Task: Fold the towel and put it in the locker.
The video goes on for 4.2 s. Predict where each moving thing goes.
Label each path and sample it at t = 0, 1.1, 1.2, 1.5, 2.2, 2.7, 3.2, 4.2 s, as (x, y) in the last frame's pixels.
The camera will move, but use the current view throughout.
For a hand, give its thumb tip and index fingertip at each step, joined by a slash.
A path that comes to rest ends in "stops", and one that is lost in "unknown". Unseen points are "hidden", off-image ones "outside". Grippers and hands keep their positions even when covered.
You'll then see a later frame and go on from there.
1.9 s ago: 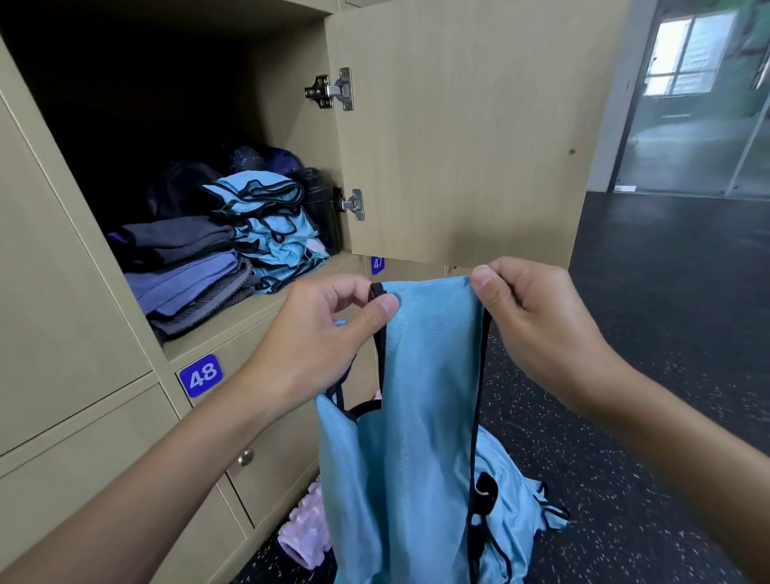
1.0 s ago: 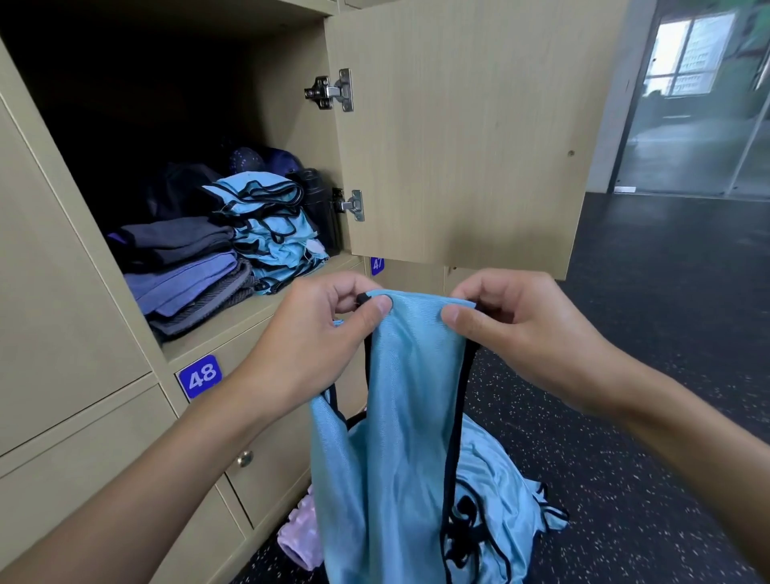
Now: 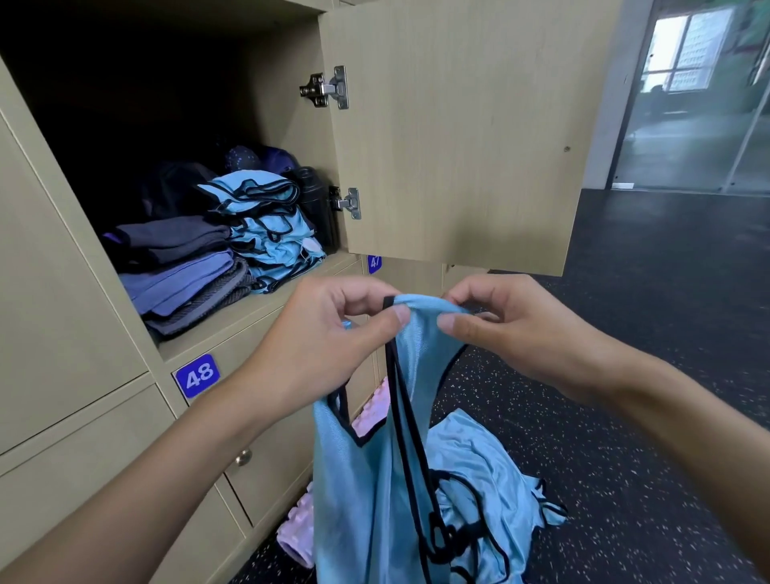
light blue sports bib with black trim: (385, 446) (410, 428) (415, 424) (445, 390) (419, 363) (431, 367) (442, 384) (421, 395)
left hand: (405, 310)/(413, 316) (345, 310)/(382, 279) (343, 303)/(376, 290) (436, 254)/(421, 252) (352, 195)/(336, 177) (383, 251)/(405, 258) (400, 300)/(351, 204) (390, 287)/(350, 208)
right hand: (431, 321)/(433, 329) (417, 303)/(417, 315) (420, 295)/(423, 304) (426, 227)/(435, 237) (427, 217)/(441, 167) (436, 217)/(426, 232) (434, 247)/(467, 168) (408, 304)/(429, 191)

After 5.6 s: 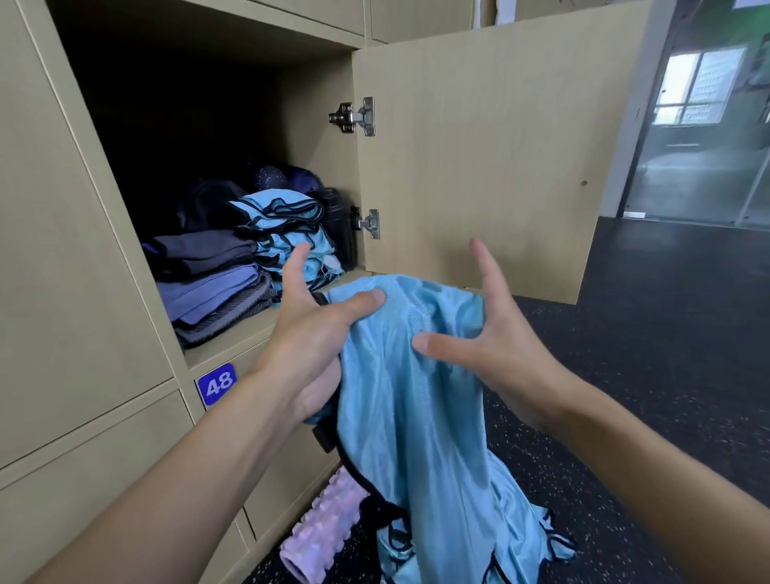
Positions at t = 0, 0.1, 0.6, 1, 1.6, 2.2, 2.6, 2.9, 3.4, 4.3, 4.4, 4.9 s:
light blue sports bib with black trim: (415, 415) (415, 416) (430, 420) (436, 414) (443, 411) (406, 407) (397, 399) (404, 406) (418, 403) (421, 446) (421, 439) (396, 419)
left hand: (387, 301)/(315, 236) (384, 295)/(307, 240) (405, 318)/(335, 253) (422, 346)/(354, 263) (383, 326)/(327, 244) (353, 306)/(343, 276) (329, 291)/(346, 275) (351, 325)/(355, 300) (354, 321)/(346, 327) (437, 333)/(405, 314) (432, 358)/(400, 303) (369, 278)/(349, 270)
right hand: (405, 344)/(463, 233) (410, 341)/(455, 237) (410, 329)/(468, 232) (431, 300)/(496, 220) (466, 286)/(491, 240) (486, 288)/(484, 286) (472, 304)/(465, 289) (491, 298)/(480, 304) (495, 301)/(491, 314) (431, 330)/(405, 320) (434, 338)/(412, 300) (397, 383)/(411, 296)

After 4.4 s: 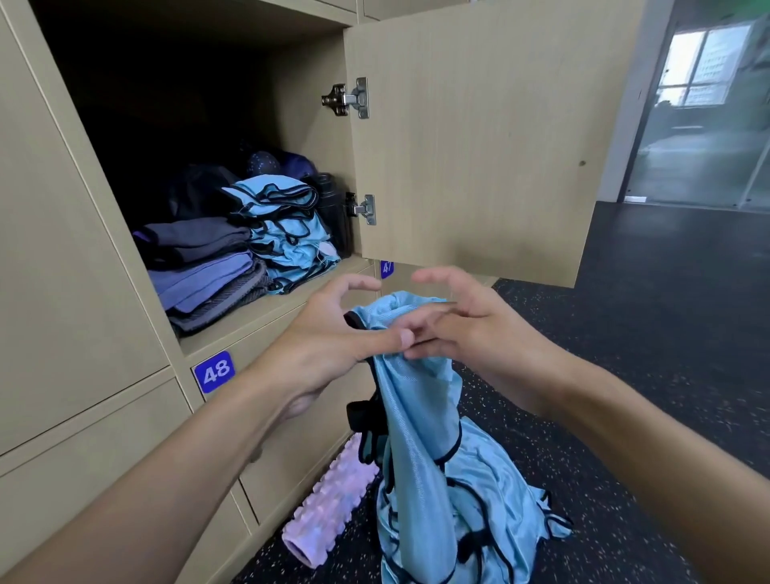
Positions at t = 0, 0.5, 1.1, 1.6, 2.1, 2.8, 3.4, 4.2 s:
light blue sports bib with black trim: (415, 421) (390, 402) (386, 384) (415, 382) (400, 342) (414, 338) (370, 301) (309, 223)
left hand: (425, 340)/(393, 287) (360, 261)/(341, 254) (393, 298)/(318, 236) (412, 354)/(387, 247) (386, 288)/(339, 260) (416, 402)/(400, 248) (362, 308)/(341, 233) (330, 267)/(311, 218)
right hand: (428, 321)/(405, 283) (390, 366)/(405, 279) (401, 340)/(411, 275) (430, 315)/(411, 287) (404, 330)/(457, 208) (419, 332)/(412, 274) (399, 309)/(378, 273) (323, 244)/(341, 184)

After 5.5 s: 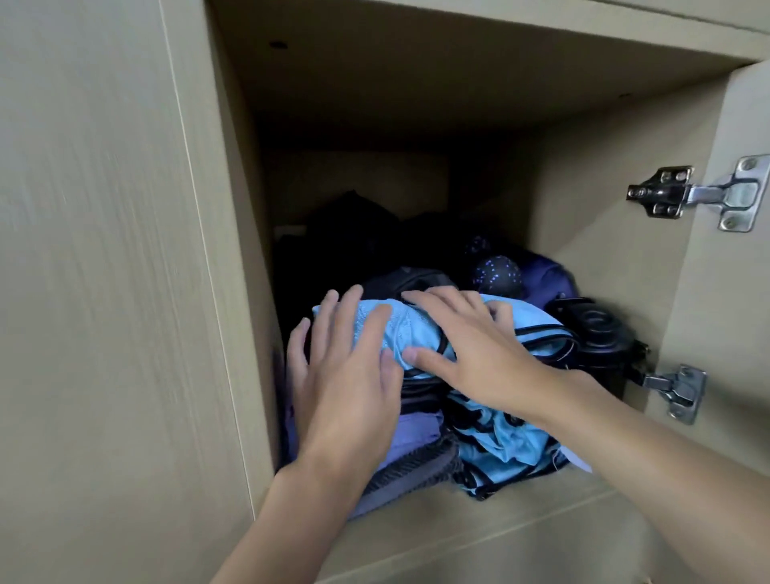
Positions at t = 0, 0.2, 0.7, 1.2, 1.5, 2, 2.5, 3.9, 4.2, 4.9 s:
light blue sports bib with black trim: (387, 335) (382, 337) (358, 344) (363, 336) (372, 344) (353, 378) stops
left hand: (380, 351)/(371, 314) (385, 355)/(358, 324) (369, 360)/(338, 343) (376, 352)/(349, 327) (389, 363)/(358, 324) outside outside outside outside unknown
right hand: (404, 345)/(400, 292) (415, 354)/(409, 305) (387, 360)/(392, 317) (390, 350)/(398, 296) (410, 364)/(417, 309) outside outside unknown

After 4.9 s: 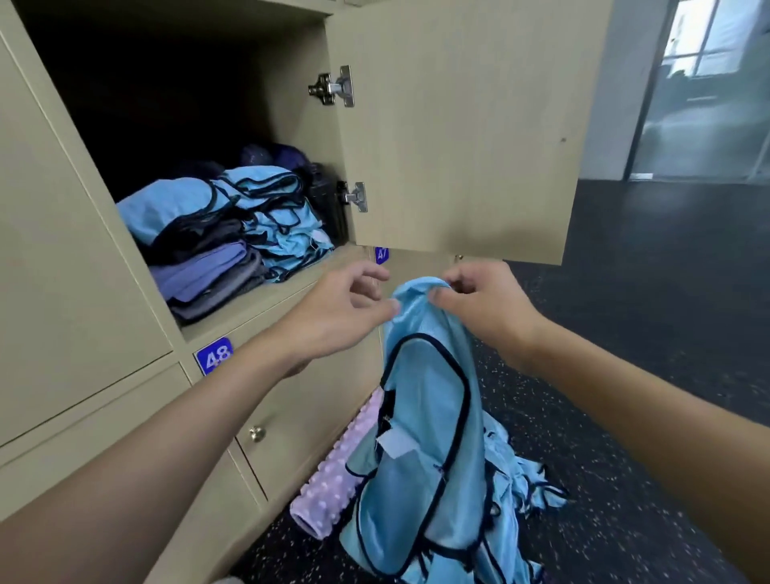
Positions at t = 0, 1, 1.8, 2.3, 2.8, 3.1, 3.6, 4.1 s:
light blue sports bib with black trim: (423, 427) (385, 425) (395, 415) (372, 416) (400, 415) (382, 425) (364, 426) (377, 436)
left hand: (400, 304)/(395, 281) (359, 285)/(365, 284) (366, 303)/(369, 290) (345, 265)/(342, 263) (371, 319)/(381, 307) (364, 274)/(365, 265) (353, 265)/(348, 271) (372, 302)/(363, 299)
right hand: (429, 289)/(432, 300) (377, 305)/(390, 276) (415, 274)/(416, 291) (389, 297)/(407, 314) (411, 273)/(409, 286) (390, 281)/(400, 260) (402, 280)/(398, 284) (382, 282)/(389, 291)

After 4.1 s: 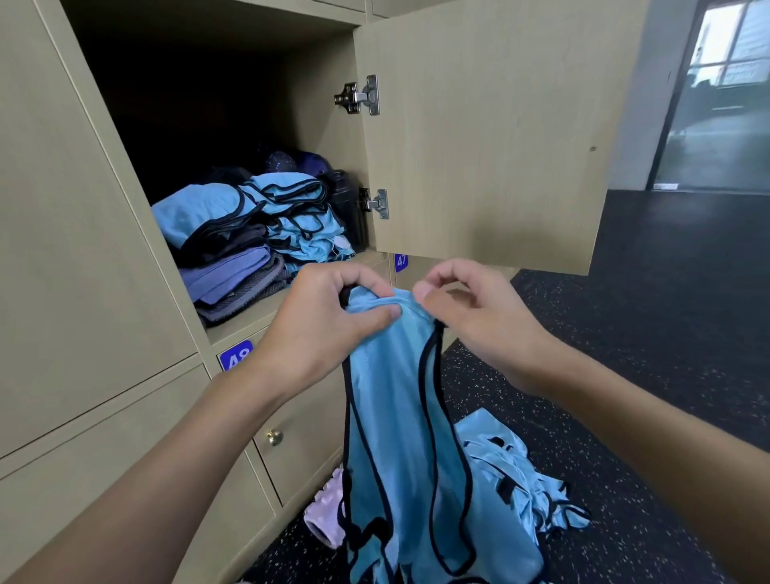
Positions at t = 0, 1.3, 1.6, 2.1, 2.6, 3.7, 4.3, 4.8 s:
light blue sports bib with black trim: (415, 446) (409, 451) (390, 440) (391, 432) (434, 451) (406, 419) (410, 443) (390, 443)
left hand: (401, 308)/(392, 305) (385, 283)/(394, 300) (375, 248)/(391, 264) (320, 235)/(311, 249) (389, 330)/(371, 349) (369, 288)/(356, 298) (408, 337)/(405, 346) (394, 316)/(391, 329)
right hand: (411, 289)/(418, 298) (397, 308)/(400, 282) (389, 316)/(394, 334) (391, 350)/(397, 360) (404, 340)/(403, 347) (424, 322)/(427, 331) (415, 329)/(412, 328) (417, 336)/(425, 335)

